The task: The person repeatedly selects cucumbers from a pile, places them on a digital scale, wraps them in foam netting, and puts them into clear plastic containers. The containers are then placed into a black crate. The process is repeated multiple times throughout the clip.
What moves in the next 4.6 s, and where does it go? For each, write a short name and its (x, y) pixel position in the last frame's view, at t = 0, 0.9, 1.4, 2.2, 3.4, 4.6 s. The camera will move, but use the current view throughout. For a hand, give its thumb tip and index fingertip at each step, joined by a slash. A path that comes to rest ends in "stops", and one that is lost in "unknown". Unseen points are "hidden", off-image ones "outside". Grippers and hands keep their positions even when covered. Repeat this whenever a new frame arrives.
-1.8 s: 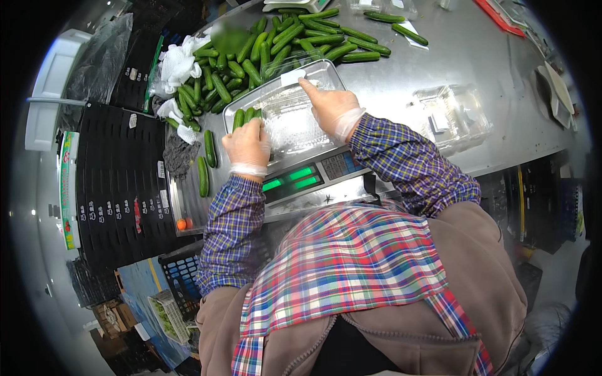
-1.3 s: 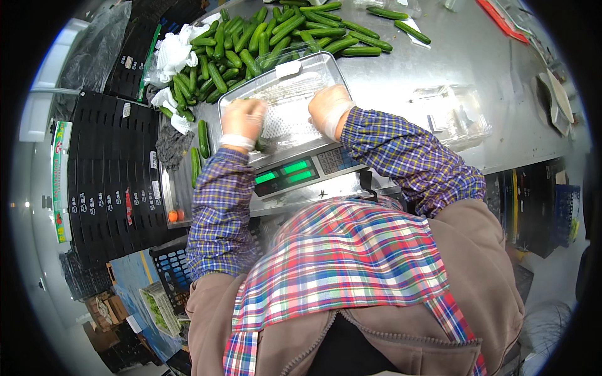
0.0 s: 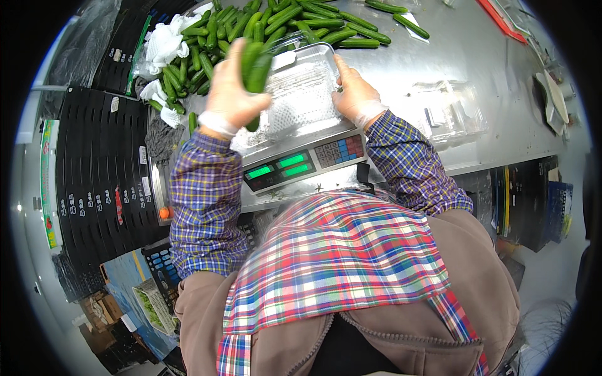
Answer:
clear plastic clamshell container: (296, 94) (299, 103) (305, 108) (212, 171) (238, 274) hidden
bunch of three green cucumbers: (254, 75) (303, 112) (304, 108) (210, 176) (243, 272) hidden
dark green cucumber: (195, 133) (195, 133) (195, 133) (195, 133) (195, 133) (195, 120)
left hand: (262, 94)/(241, 41) (228, 79)/(244, 75) (277, 141)/(269, 131) (199, 207)/(192, 193) (203, 268)/(201, 274) (209, 130)/(197, 123)
right hand: (334, 92)/(338, 57) (357, 88)/(358, 79) (351, 114)/(351, 104) (271, 178)/(261, 165) (263, 181)/(254, 180) (307, 147)/(299, 145)

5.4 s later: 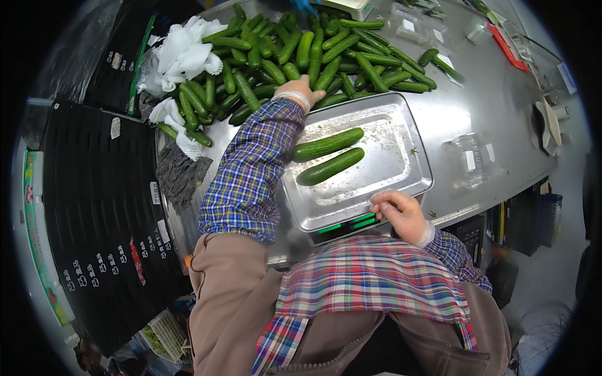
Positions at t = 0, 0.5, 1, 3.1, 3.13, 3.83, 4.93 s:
short green cucumber: hidden (319, 85) (333, 165) stops
dark green cucumber: hidden hidden hidden (247, 86) (247, 85) (322, 150) (322, 150)
clear plastic clamshell container: (470, 158) (470, 158) (460, 151) (428, 132) (432, 133) (487, 151) (525, 154)
left hand: (322, 91)/(304, 79) (294, 100)/(311, 71) (262, 128)/(260, 117) (263, 95)/(244, 97) (262, 93)/(245, 95) (255, 118)/(251, 111) (314, 160)/(304, 152)
right hand: (383, 207)/(374, 201) (408, 202)/(399, 195) (454, 166)/(461, 158) (443, 177)/(448, 176) (446, 177)/(452, 176) (491, 176)/(497, 177) (515, 182)/(518, 180)

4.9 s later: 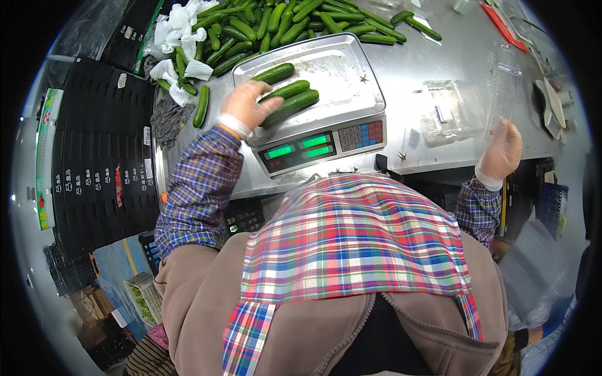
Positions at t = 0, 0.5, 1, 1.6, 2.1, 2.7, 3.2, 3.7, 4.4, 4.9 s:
dark green cucumber: (291, 107) (291, 107) (291, 107) (210, 88) hidden hidden hidden hidden (219, 98) (219, 98)
dark green cucumber: (270, 75) (268, 75) (226, 102) stops
pair of green cucumbers: hidden hidden hidden hidden hidden hidden hidden hidden (280, 96) (275, 78)
clear plastic clamshell container: (503, 89) (469, 68) (454, 57) (423, 55) (418, 51) (441, 59) (428, 54) (433, 54) (443, 60) (483, 72)
left hand: (272, 97)/(265, 91) (263, 86)/(257, 73) (236, 106)/(223, 100) (220, 104)/(210, 106) (268, 45)/(253, 46) (248, 58)/(252, 60) (272, 70)/(255, 72) (273, 65)/(272, 68) (283, 101)/(269, 78) (181, 74)/(188, 75)
right hand: (497, 122)/(501, 121) (481, 112)/(484, 110) (466, 100)/(470, 96) (437, 92)/(443, 89) (434, 93)/(440, 89) (453, 100)/(458, 98) (448, 92)/(454, 91) (454, 91)/(459, 90) (461, 94)/(466, 92) (487, 110)/(492, 108)

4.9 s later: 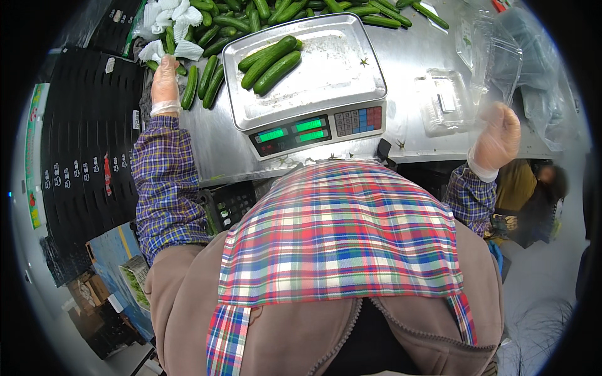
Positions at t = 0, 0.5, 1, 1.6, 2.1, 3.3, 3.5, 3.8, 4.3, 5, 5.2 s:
short green cucumber: (277, 72) (282, 67) (258, 74) (260, 88) stops
pair of green cucumbers: (265, 59) (279, 51) (245, 69) (240, 83) (240, 83) (240, 83) (240, 83) (240, 83) (240, 83) (241, 80) (240, 78)
clear plastic clamshell container: (491, 66) (457, 55) (316, 65) (312, 65) stops
white foam net: (189, 50) (189, 50) (189, 50) (192, 57) (180, 29) (346, 208) (354, 272) (306, 68) (325, 84) (299, 88) (300, 89)
left hand: (166, 57)/(174, 58) (286, 75)/(275, 32) (272, 76)/(232, 60) (188, 63)/(179, 56) (170, 38)/(168, 30) (318, 235)/(319, 217) (280, 307)/(305, 298) (221, 85)/(251, 71) (299, 71)/(287, 54) (251, 93)/(230, 87) (252, 90)/(231, 86)
right hand: (492, 107)/(497, 105) (456, 91)/(464, 89) (348, 101)/(346, 98) (370, 85)/(361, 69) (381, 59)/(382, 31) (340, 210)/(332, 206) (385, 258)/(364, 257) (403, 51)/(369, 53) (358, 65)/(352, 63) (325, 92)/(329, 92) (294, 68)/(295, 64)

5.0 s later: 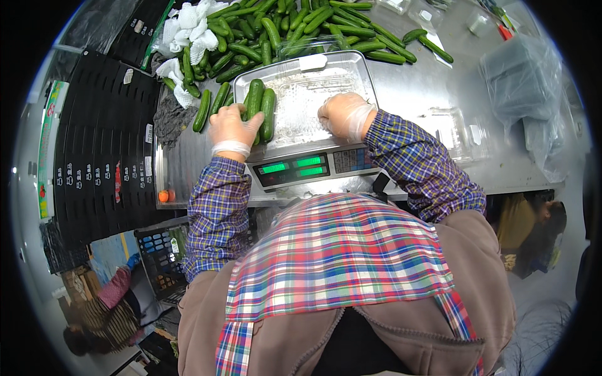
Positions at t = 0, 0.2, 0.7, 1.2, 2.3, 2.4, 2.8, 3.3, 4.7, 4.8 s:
short green cucumber: (268, 115) (268, 115) (268, 115) (268, 115) (320, 88) (334, 101) (335, 105) (330, 107) (227, 185) (208, 208)
pair of green cucumbers: (252, 105) (251, 103) (252, 102) (252, 102) (312, 76) (327, 88) (327, 89) (322, 90) (208, 172) (191, 197)
clear plastic clamshell container: (309, 102) (309, 102) (309, 102) (309, 102) (309, 102) (309, 102) (322, 94) (323, 92) (211, 177) (194, 202)
white foam net: (303, 115) (304, 116) (303, 112) (301, 112) (352, 105) (352, 105) hidden hidden hidden hidden
left hand: (260, 116)/(241, 109) (261, 113)/(242, 108) (264, 112)/(247, 107) (266, 111)/(248, 108) (324, 100)/(307, 61) (331, 110)/(316, 70) (305, 116)/(305, 108) (254, 59)/(264, 62) (203, 199)/(208, 181) (188, 224)/(192, 209)
right hand: (326, 120)/(329, 119) (299, 97)/(300, 93) (277, 94)/(272, 89) (275, 84)/(274, 81) (401, 156)/(397, 142) (389, 143)/(385, 129) (359, 123)/(354, 111) (377, 115)/(377, 99) (277, 164)/(264, 145) (269, 167)/(255, 155)

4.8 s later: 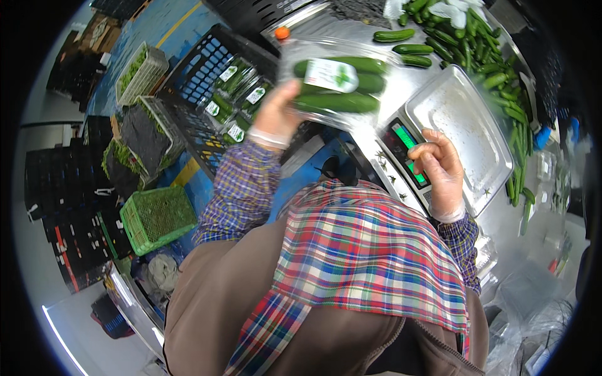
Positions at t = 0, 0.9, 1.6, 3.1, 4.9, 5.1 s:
clear plastic clamshell container: (337, 83) (244, 140) hidden hidden hidden hidden
clear plastic clamshell container: (467, 268) (467, 268) (473, 267) (453, 277) (453, 269) (450, 267)
left hand: (289, 83)/(305, 78) (241, 128)/(244, 122) (404, 56)/(401, 56) (486, 119)/(486, 101) (478, 116)/(480, 96) (496, 163)/(503, 155)
right hand: (425, 157)/(425, 134) (441, 178)/(439, 167) (477, 244)/(485, 244) (463, 267)/(461, 271) (465, 277)/(465, 279) (469, 281)/(467, 284)

